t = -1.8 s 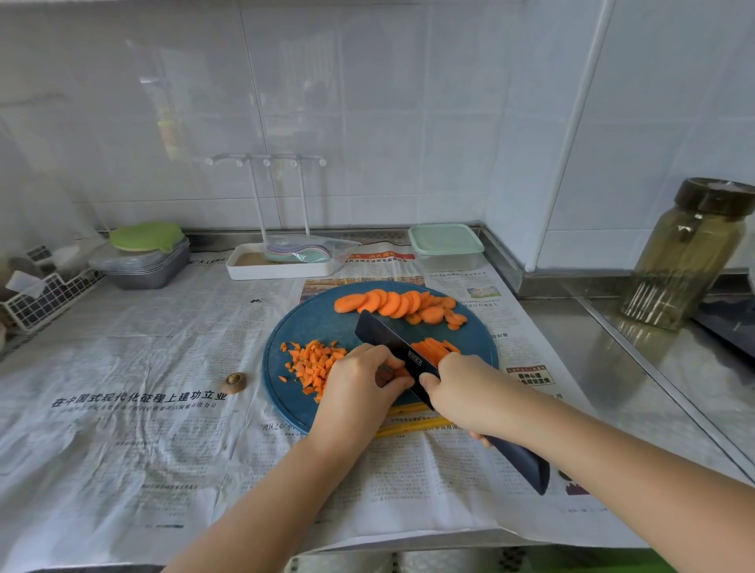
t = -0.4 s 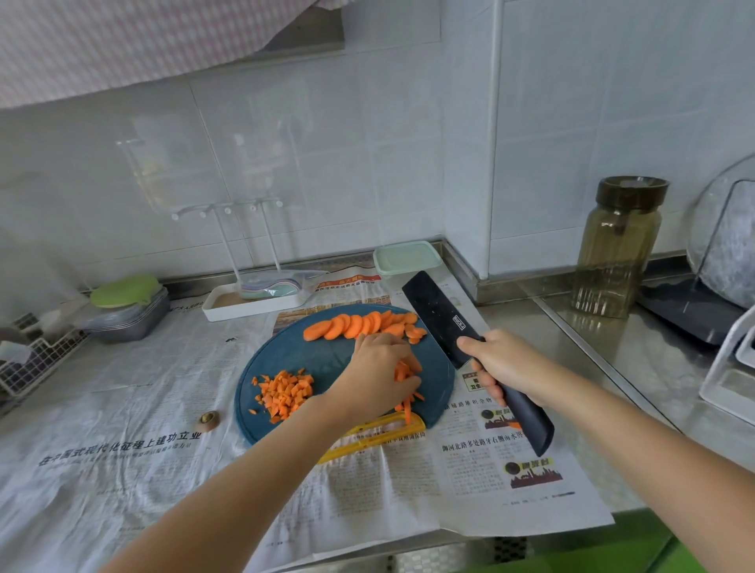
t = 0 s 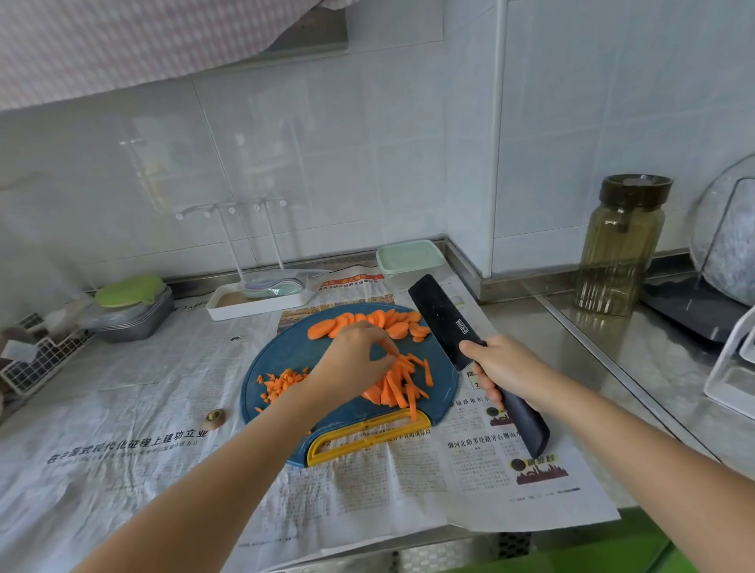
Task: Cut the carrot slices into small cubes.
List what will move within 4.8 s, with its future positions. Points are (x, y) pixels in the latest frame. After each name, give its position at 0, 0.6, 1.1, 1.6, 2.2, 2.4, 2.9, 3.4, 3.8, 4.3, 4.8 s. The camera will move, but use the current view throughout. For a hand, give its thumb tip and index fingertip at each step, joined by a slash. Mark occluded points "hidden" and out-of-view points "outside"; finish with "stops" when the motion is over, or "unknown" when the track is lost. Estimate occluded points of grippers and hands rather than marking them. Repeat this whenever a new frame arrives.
black kitchen knife: (477, 358) (545, 333) (517, 349) (519, 352) (504, 352) (504, 354) (506, 356) (504, 357) (496, 362) (491, 382) (494, 381)
small carrot piece: (524, 422) (531, 423) (425, 351) (433, 357) hidden hidden hidden hidden hidden hidden hidden
left hand: (395, 356)/(398, 353) (529, 418)/(516, 401) (440, 361)/(440, 362) (442, 375)/(443, 370) (410, 349)/(423, 337) (413, 384)/(430, 372) (420, 405)/(422, 399) (418, 388)/(414, 383) (393, 379)/(391, 374) (418, 406)/(427, 380) (416, 402)/(432, 396)
right hand: (461, 345)/(473, 370) (520, 319)/(544, 347) (496, 335)/(517, 365) (501, 338)/(519, 365) (488, 340)/(503, 367) (488, 341)/(504, 368) (489, 343)/(506, 370) (485, 343)/(504, 370) (478, 346)/(495, 375) (471, 363)/(486, 395) (475, 363)/(487, 393)

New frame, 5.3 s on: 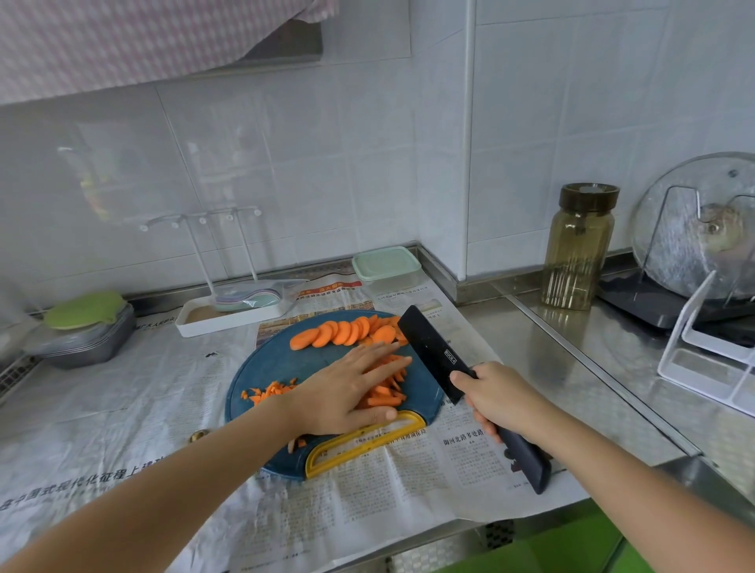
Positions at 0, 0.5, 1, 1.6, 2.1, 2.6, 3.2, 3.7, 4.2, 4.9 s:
black kitchen knife: (470, 389) (473, 391) (478, 393) (486, 396) (464, 402) (436, 402) (430, 401) (424, 391) (407, 408) (420, 398)
left hand: (397, 410)/(410, 354) (398, 403)/(408, 358) (406, 396)/(408, 358) (409, 390)/(411, 360) (393, 374)/(367, 357) (383, 370)/(354, 343) (381, 382)/(360, 347) (381, 377)/(363, 354) stops
right hand: (451, 374)/(467, 406) (454, 375)/(470, 405) (460, 375)/(477, 406) (467, 377)/(483, 405) (448, 382)/(465, 408) (418, 376)/(433, 392) (411, 377)/(427, 390) (406, 366)/(422, 385) (410, 390)/(407, 385) (413, 387)/(424, 400)

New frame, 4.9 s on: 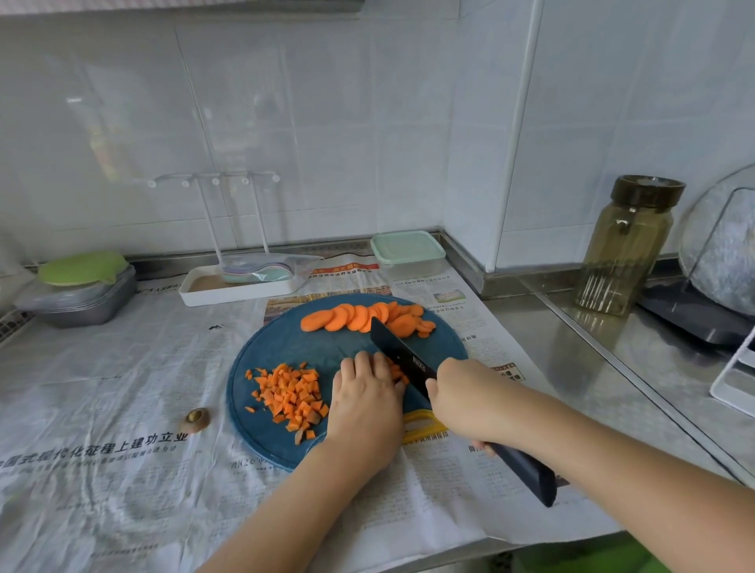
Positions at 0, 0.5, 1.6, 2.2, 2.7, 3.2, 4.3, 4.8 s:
left hand: (401, 367)/(382, 341) (400, 404)/(375, 387) (399, 369)/(376, 355) (398, 370)/(376, 358) (397, 370)/(376, 356) (397, 370)/(377, 357) (401, 381)/(364, 339) (395, 394)/(373, 387)
right hand: (438, 385)/(450, 401) (425, 383)/(437, 396) (433, 365)/(453, 383) (435, 365)/(454, 386) (435, 381)/(456, 398) (424, 390)/(437, 405) (433, 364)/(453, 376) (427, 371)/(447, 390)

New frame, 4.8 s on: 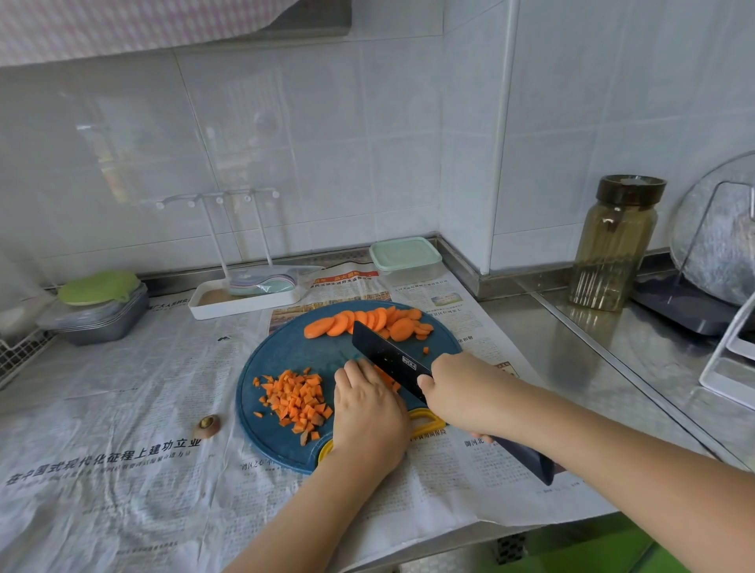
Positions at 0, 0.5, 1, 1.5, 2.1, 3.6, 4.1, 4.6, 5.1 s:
black kitchen knife: (439, 393) (435, 397) (428, 395) (442, 392) (445, 391) (427, 396) (427, 401) (416, 404) (435, 398)
left hand: (393, 394)/(374, 389) (389, 398)/(371, 382) (392, 377)/(365, 352) (389, 373)/(363, 355) (395, 379)/(354, 348) (382, 384)/(362, 349) stops
right hand: (422, 371)/(442, 387) (419, 383)/(436, 400) (412, 382)/(429, 398) (427, 371)/(446, 385) (430, 364)/(447, 384) (409, 387)/(443, 410) (413, 381)/(427, 403) (401, 392)/(407, 401) (421, 383)/(440, 415)

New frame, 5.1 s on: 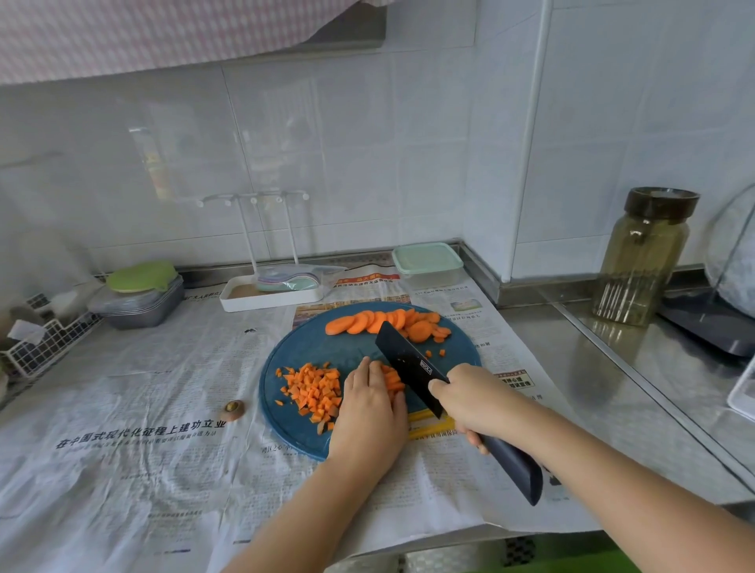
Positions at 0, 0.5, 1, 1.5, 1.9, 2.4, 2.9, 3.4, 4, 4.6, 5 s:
black kitchen knife: (448, 399) (443, 394) (434, 401) (438, 395) (437, 397) (437, 396) (431, 399) (431, 400) (431, 402) (416, 400) (430, 393)
left hand: (398, 381)/(376, 350) (393, 377)/(369, 360) (389, 379)/(372, 365) (385, 404)/(376, 386) (385, 387)/(381, 364) (383, 394)/(381, 367) (386, 390)/(381, 364) (388, 381)/(382, 359) (385, 382)/(385, 359) (384, 384)/(383, 366) (385, 379)/(380, 370)
right hand: (435, 384)/(453, 416) (430, 374)/(446, 403) (417, 377)/(431, 399) (431, 389)/(444, 406) (429, 391)/(444, 407) (420, 382)/(447, 409) (420, 383)/(431, 415) (424, 395)/(443, 416) (414, 390)/(430, 402) (405, 392)/(414, 406) (413, 380)/(434, 409)

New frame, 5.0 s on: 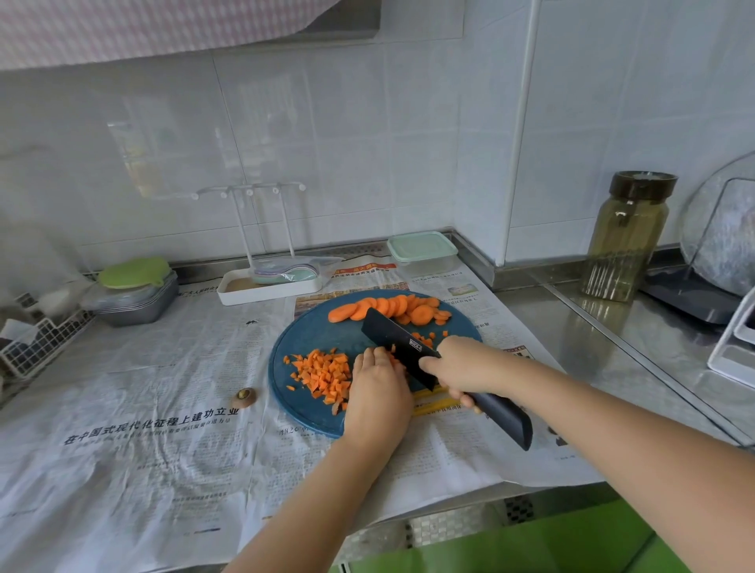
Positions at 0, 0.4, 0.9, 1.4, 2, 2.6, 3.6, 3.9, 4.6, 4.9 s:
black kitchen knife: (439, 370) (451, 348) (439, 365) (436, 370) (433, 373) (436, 374) (422, 378) (437, 376) (456, 359) (456, 364)
left hand: (394, 359)/(387, 352) (392, 348)/(372, 341) (396, 378)/(371, 338) (404, 381)/(375, 366) (399, 373)/(377, 346) (396, 373)/(379, 345) (401, 371)/(374, 345) (396, 369)/(380, 340) (413, 394)/(395, 388) (415, 397)/(399, 398)
right hand: (422, 359)/(444, 384) (429, 335)/(453, 364) (418, 338)/(441, 364) (421, 340)/(437, 367) (415, 347)/(437, 366) (416, 356)/(446, 380) (411, 362)/(429, 380) (421, 356)/(437, 389) (436, 339)/(457, 372) (437, 344)/(461, 381)

